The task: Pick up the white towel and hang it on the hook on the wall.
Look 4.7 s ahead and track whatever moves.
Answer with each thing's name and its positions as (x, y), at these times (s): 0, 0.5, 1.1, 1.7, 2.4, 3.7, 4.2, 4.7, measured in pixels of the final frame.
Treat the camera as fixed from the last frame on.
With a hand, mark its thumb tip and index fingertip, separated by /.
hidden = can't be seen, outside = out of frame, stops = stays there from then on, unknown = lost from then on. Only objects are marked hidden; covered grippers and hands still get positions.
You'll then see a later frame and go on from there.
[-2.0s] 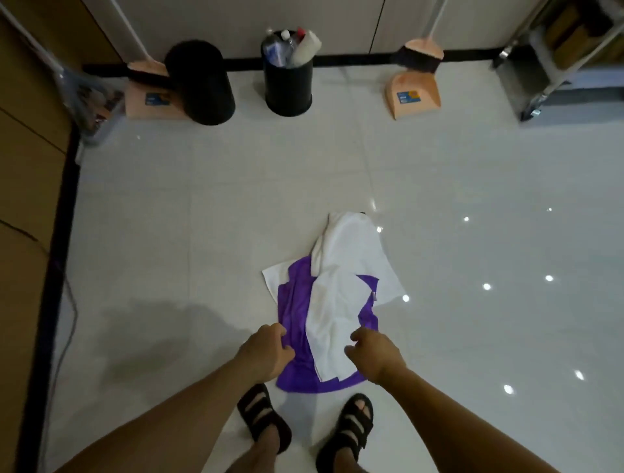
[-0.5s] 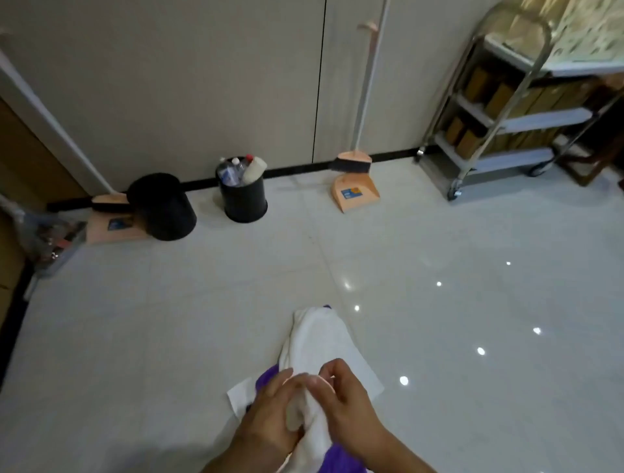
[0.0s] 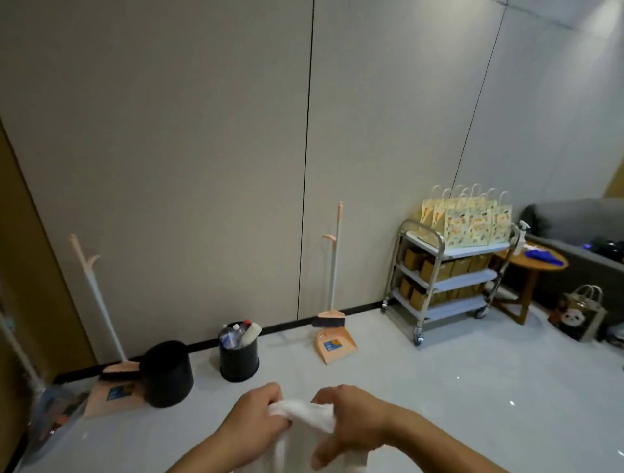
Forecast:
white towel: (304, 439) (311, 366) (273, 403) (256, 373) (245, 437) outside outside outside
left hand: (288, 414)/(272, 416) (305, 382)/(298, 368) (273, 313)/(278, 307) (209, 364)/(219, 331) (145, 377)/(157, 367) outside outside unknown
right hand: (309, 456)/(310, 414) (326, 263)/(328, 258) (302, 330)/(274, 344) (318, 270)/(295, 283) (292, 316)/(283, 334) (297, 337)/(311, 342) (157, 429)/(162, 401) outside

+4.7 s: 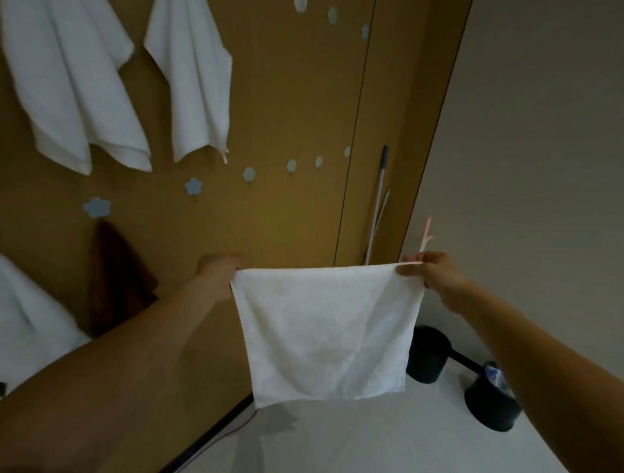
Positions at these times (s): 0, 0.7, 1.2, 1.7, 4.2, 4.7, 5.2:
white towel: (327, 334) (246, 282) (270, 205) (276, 126) (260, 79) stops
left hand: (241, 266)/(246, 261) (183, 239)/(163, 251) (233, 140)/(234, 140) (265, 44)/(261, 53) unknown
right hand: (395, 271)/(401, 265) (286, 216)/(294, 216) (276, 155)/(273, 150) (285, 53)/(287, 60) (274, 93)/(272, 89) (304, 197)/(309, 194) (379, 301)/(384, 300)

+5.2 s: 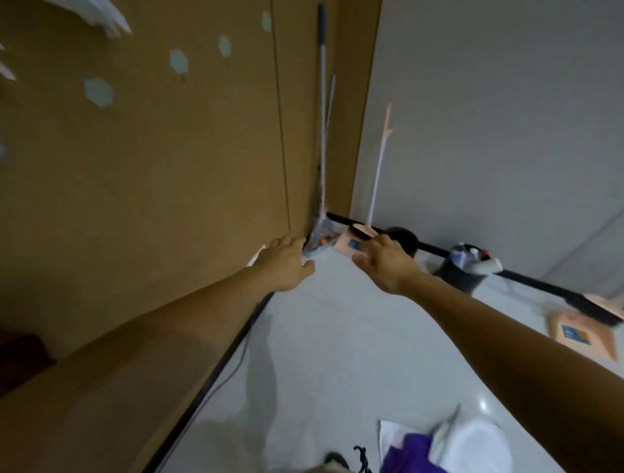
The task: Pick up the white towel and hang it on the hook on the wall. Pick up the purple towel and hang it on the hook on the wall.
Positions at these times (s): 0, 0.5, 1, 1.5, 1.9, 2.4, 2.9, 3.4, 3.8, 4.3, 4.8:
purple towel: (411, 460) (411, 460) (411, 460) (411, 460) outside outside outside outside outside outside outside
left hand: (313, 260)/(301, 244) (424, 431)/(417, 392) outside outside outside outside outside (623, 378)/(620, 378) outside outside outside
right hand: (355, 254)/(359, 247) (501, 454)/(506, 446) outside outside outside outside outside outside outside outside outside

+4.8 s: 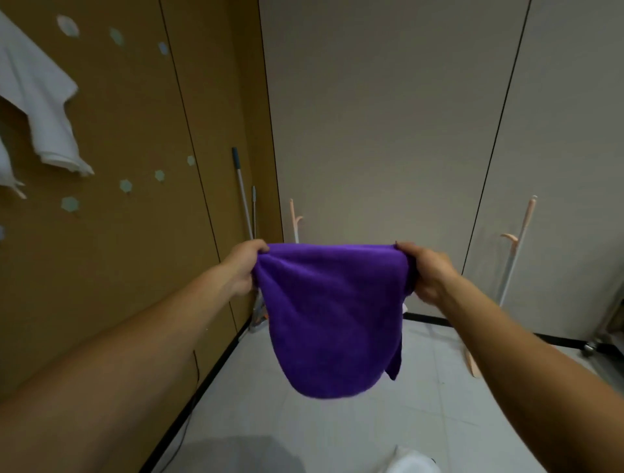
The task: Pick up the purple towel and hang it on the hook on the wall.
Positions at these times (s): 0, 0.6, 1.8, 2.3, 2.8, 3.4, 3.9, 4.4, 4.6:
purple towel: (333, 314) (352, 307) (250, 333) (138, 315) (57, 346) (39, 299) (51, 314) (43, 316) (47, 318)
left hand: (272, 251)/(271, 255) (254, 255)/(257, 258) (132, 308)/(128, 279) (16, 281)/(6, 292) outside outside (0, 271)/(5, 278) (13, 264)/outside (20, 287)/(3, 279)
right hand: (391, 244)/(391, 251) (430, 244)/(433, 240) (286, 272)/(291, 265) (162, 240)/(169, 238) (23, 264)/(42, 267) (21, 234)/(30, 239) (20, 253)/(38, 251) (21, 268)/(17, 259) (39, 279)/(25, 267)

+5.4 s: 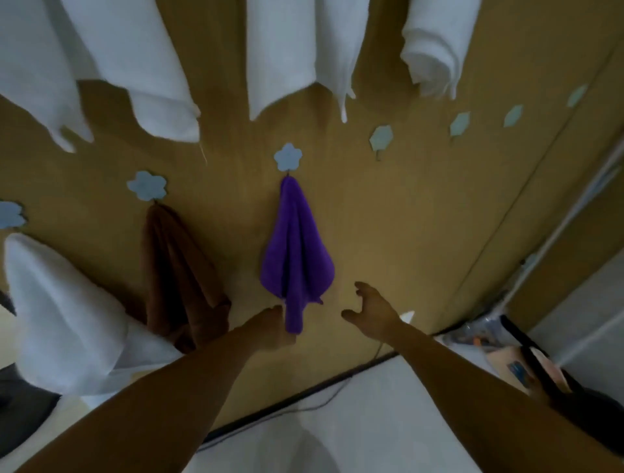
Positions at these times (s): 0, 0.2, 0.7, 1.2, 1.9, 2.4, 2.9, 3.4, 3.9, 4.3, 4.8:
left hand: (297, 336)/(280, 311) (322, 374)/(318, 337) outside outside outside outside outside unknown
right hand: (340, 314)/(358, 283) (373, 377)/(395, 350) outside outside outside outside outside unknown

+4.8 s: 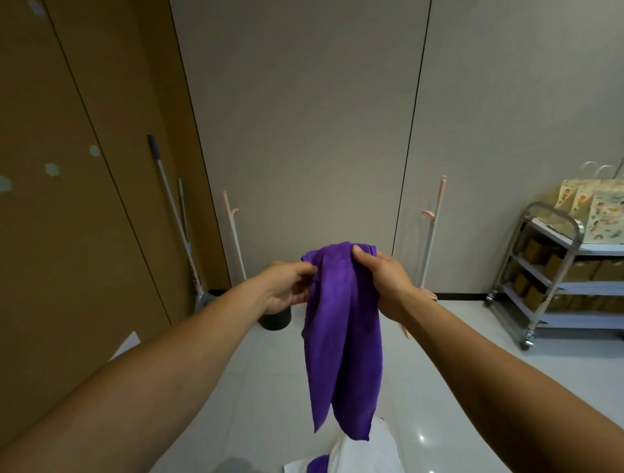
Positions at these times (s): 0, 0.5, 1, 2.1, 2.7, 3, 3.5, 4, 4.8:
purple towel: (343, 332) (330, 292) (335, 301) (312, 317) (164, 323) (67, 308) (0, 315) (2, 266) outside
left hand: (322, 269)/(325, 272) (276, 233)/(282, 247) (275, 259)/(277, 253) (215, 264)/(221, 251) (50, 316)/(51, 324) outside outside outside outside
right hand: (349, 248)/(343, 257) (395, 229)/(385, 245) (410, 226)/(402, 230) (372, 247)/(378, 254) (224, 257)/(236, 256) (148, 237)/(148, 230) (16, 253)/(20, 251) outside outside

